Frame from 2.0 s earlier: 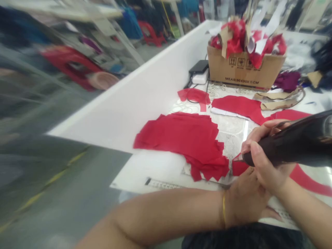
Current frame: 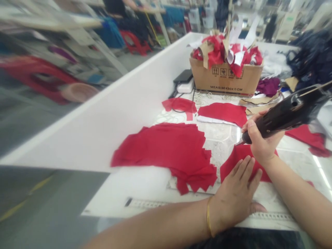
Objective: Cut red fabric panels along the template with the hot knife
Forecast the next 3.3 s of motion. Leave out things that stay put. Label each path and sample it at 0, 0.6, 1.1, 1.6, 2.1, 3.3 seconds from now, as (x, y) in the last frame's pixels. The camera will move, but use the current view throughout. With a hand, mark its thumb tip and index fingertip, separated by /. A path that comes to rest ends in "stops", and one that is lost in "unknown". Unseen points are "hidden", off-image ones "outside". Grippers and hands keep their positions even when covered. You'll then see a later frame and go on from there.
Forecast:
black electric hot knife: (287, 114) (286, 129) (283, 133) (305, 114) (308, 117) (321, 119)
left hand: (268, 217)/(260, 170) (270, 218)/(260, 172) (270, 217)/(260, 170) (261, 199)/(255, 163) (260, 197)/(254, 163) (258, 185)/(253, 158)
right hand: (246, 121)/(256, 117) (245, 132)/(260, 121) (239, 137)/(253, 130) (269, 116)/(282, 109) (268, 118)/(280, 113) (287, 117)/(301, 112)

